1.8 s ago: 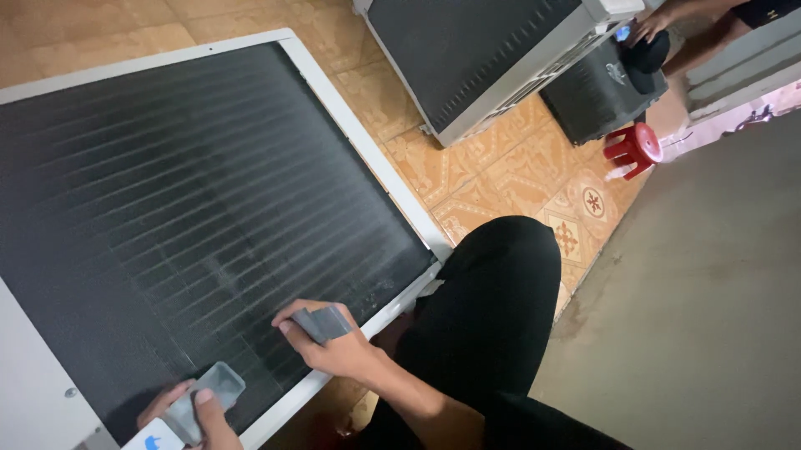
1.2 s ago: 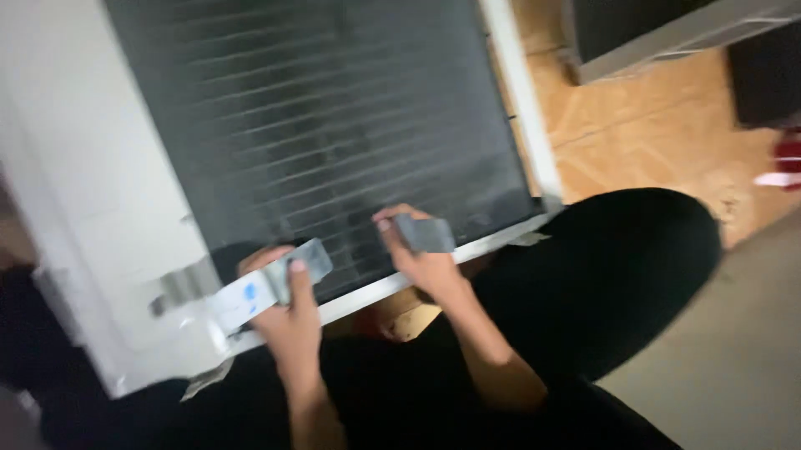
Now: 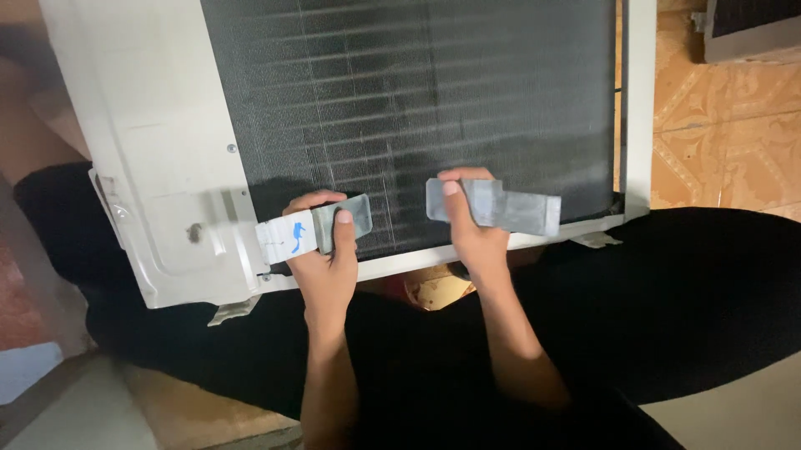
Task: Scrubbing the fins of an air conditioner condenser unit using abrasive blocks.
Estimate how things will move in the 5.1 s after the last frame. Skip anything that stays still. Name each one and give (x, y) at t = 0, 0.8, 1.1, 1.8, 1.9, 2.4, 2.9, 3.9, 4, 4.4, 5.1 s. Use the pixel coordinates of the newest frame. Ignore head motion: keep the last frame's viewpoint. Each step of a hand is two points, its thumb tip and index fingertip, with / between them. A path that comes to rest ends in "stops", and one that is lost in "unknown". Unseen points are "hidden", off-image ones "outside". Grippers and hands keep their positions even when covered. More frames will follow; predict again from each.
bent metal scraper with white, blue-marked end: (313, 230) (319, 242) (320, 252) (329, 242) (320, 244) (329, 239) (324, 234) (326, 230) (327, 230) (334, 229) (327, 234)
plain grey bent metal scraper: (496, 206) (486, 237) (488, 246) (501, 248) (502, 247) (497, 245) (480, 235) (475, 236) (474, 237) (455, 249) (467, 247)
left hand: (343, 210)/(328, 203) (357, 222)/(346, 216) (358, 231)/(349, 224) (367, 235)/(352, 214) (355, 228)/(341, 214) (368, 227)/(355, 214) (367, 222)/(348, 208) (360, 226)/(351, 210) (360, 226)/(352, 213) (365, 227)/(357, 212) (357, 226)/(347, 212)
right hand: (452, 188)/(442, 183) (443, 210)/(442, 205) (445, 219)/(442, 214) (456, 222)/(453, 213) (457, 222)/(457, 213) (453, 221)/(450, 215) (438, 215)/(438, 207) (437, 221)/(433, 212) (436, 223)/(434, 214) (424, 237)/(422, 228) (430, 227)/(425, 224)

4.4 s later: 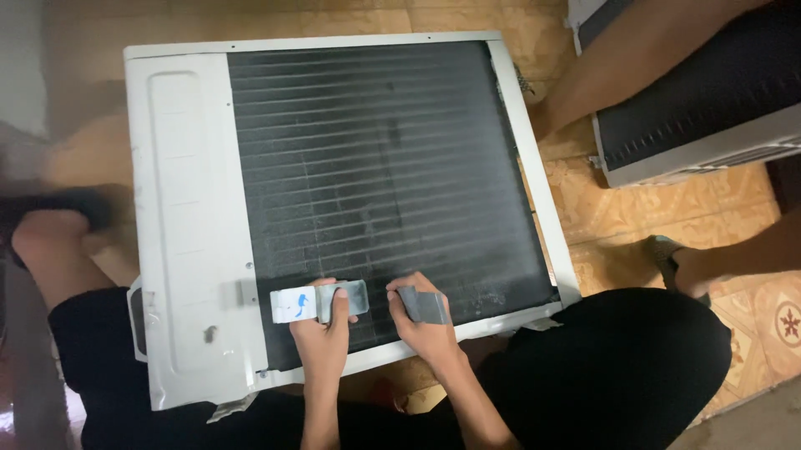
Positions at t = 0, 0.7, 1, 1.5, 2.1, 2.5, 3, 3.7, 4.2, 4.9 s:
bent metal scraper with white, blue-marked end: (318, 301) (312, 306) (311, 309) (311, 310) (313, 306) (324, 292) (321, 287) (322, 254) (328, 250) (322, 241)
plain grey bent metal scraper: (419, 304) (429, 301) (419, 306) (434, 297) (432, 287) (426, 277) (412, 264) (404, 238) (400, 246) (392, 238)
left hand: (344, 296)/(336, 285) (337, 296)/(328, 286) (331, 293)/(332, 284) (335, 294)/(331, 287) (337, 293)/(332, 284) (347, 289)/(343, 278) (341, 285)/(335, 274) (345, 253)/(341, 244) (351, 249)/(345, 238) (346, 242)/(341, 230)
right hand: (393, 298)/(390, 290) (397, 289)/(393, 287) (390, 296)/(383, 292) (397, 287)/(392, 286) (395, 284)/(392, 281) (399, 278)/(396, 274) (389, 270)/(386, 268) (388, 250)/(381, 240) (390, 257)/(388, 249) (390, 254)/(386, 240)

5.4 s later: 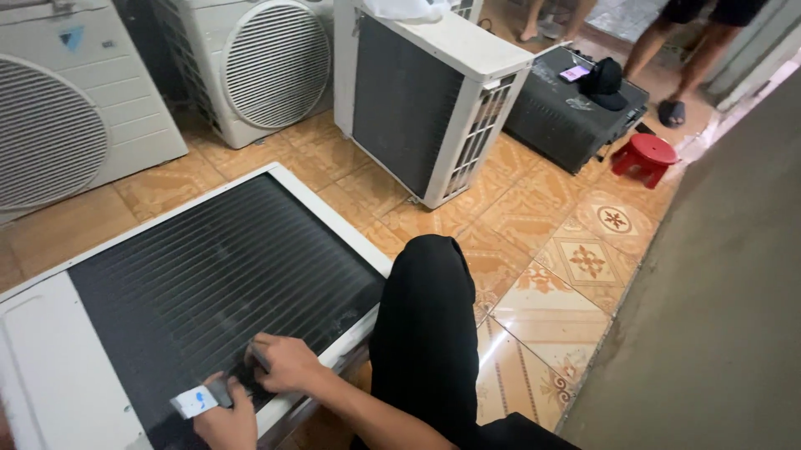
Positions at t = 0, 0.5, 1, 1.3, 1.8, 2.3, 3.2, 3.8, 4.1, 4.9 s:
bent metal scraper with white, blue-marked end: (206, 397) (214, 390) (220, 385) (221, 382) (213, 390) (205, 393) (203, 397) (204, 395) (204, 395) (198, 398)
plain grey bent metal scraper: (260, 356) (255, 356) (250, 361) (250, 360) (246, 367) (249, 360) (242, 369) (246, 364) stops
left hand: (232, 386)/(223, 382) (243, 387)/(229, 370) (248, 378)/(218, 367) (239, 379)/(231, 369) (229, 384)/(232, 372) (225, 387)/(223, 391) stops
right hand: (263, 372)/(254, 363) (257, 373)/(251, 360) (251, 379)/(236, 356) (248, 372)/(242, 360) (244, 370)/(241, 368) (250, 364)/(251, 361) (256, 378)/(246, 362) (253, 371)/(250, 372) stops

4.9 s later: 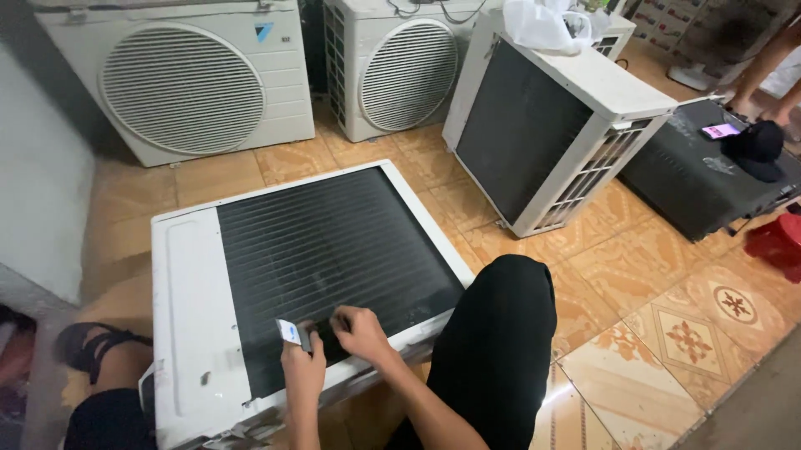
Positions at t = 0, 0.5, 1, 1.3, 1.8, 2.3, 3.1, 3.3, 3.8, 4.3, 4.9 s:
bent metal scraper with white, blue-marked end: (295, 335) (300, 329) (295, 332) (299, 332) (299, 333) (298, 332) (310, 335) (308, 333) (308, 333) (313, 330) (319, 336)
left hand: (315, 336)/(313, 326) (320, 336)/(310, 323) (314, 335)/(311, 326) (315, 337)/(308, 343) (317, 337)/(312, 328) (316, 338)/(309, 332) (324, 337)/(321, 328) (326, 342)/(320, 327) (324, 337)/(318, 335) (327, 341)/(321, 336) (328, 341)/(325, 337)

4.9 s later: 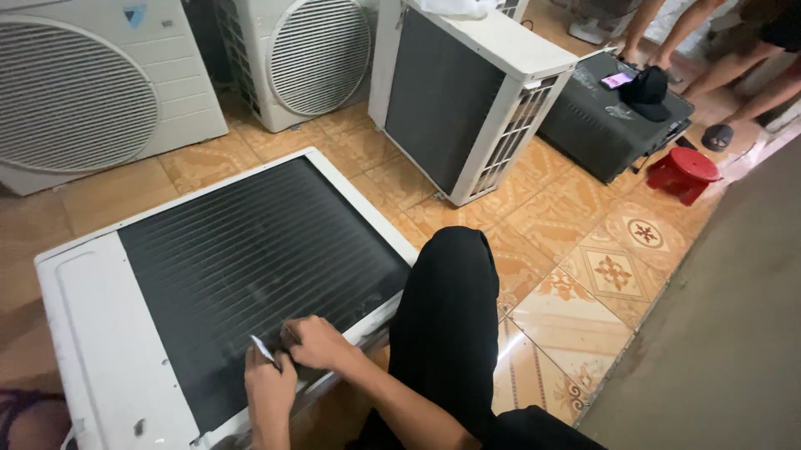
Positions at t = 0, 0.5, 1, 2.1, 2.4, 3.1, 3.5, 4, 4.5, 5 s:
bent metal scraper with white, blue-marked end: (267, 351) (263, 353) (245, 365) (248, 361) (244, 367) (247, 366) (251, 357) stops
plain grey bent metal scraper: (292, 335) (289, 335) (301, 329) (299, 328) (313, 319) (308, 325) (310, 319) (303, 327) (296, 333) (283, 335)
left hand: (277, 355)/(273, 351) (279, 358)/(275, 349) (263, 354)/(263, 346) (265, 352)/(273, 346) (261, 350)/(269, 344) (266, 352)/(272, 346) (275, 347)/(277, 339) (274, 352)/(273, 344) (271, 351)/(272, 345) (268, 352)/(271, 354)
right hand: (289, 340)/(296, 345) (288, 346)/(290, 348) (288, 328)/(286, 336) (279, 335)/(277, 342) (289, 321)/(283, 333) (283, 331)/(283, 333) (287, 331)/(289, 328) (285, 340)/(284, 336) (278, 343)/(280, 339) (272, 346)/(274, 339)

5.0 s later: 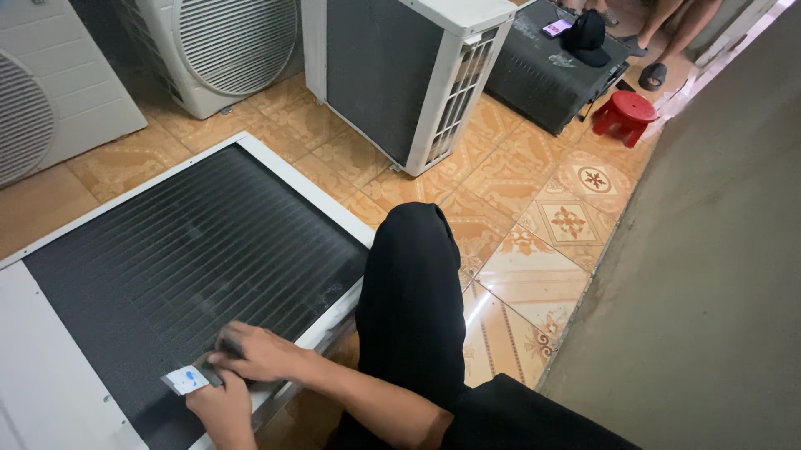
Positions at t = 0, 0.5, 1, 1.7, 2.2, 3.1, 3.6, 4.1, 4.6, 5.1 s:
bent metal scraper with white, blue-marked end: (195, 378) (180, 389) (204, 373) (212, 369) (202, 379) (217, 367) (221, 360) (224, 360) (234, 353) (227, 358)
plain grey bent metal scraper: (230, 346) (251, 323) (236, 343) (238, 343) (258, 322) (242, 338) (246, 333) (251, 331) (254, 326) (258, 322)
left hand: (218, 366)/(222, 367) (205, 367)/(208, 358) (229, 364)/(229, 359) (234, 359)/(237, 357) (224, 360)/(226, 353) (234, 353)/(242, 360) (241, 356)/(238, 357) (244, 350)/(246, 350) (248, 351)/(241, 352) (243, 346)/(242, 344)
right hand: (218, 361)/(221, 351) (232, 328)/(231, 335) (228, 355)/(232, 354) (233, 351)/(241, 351) (238, 326)/(237, 337) (238, 347)/(239, 349) (242, 344)/(241, 344) (244, 334)/(258, 342) (246, 333)/(249, 341) (251, 327)/(249, 331)

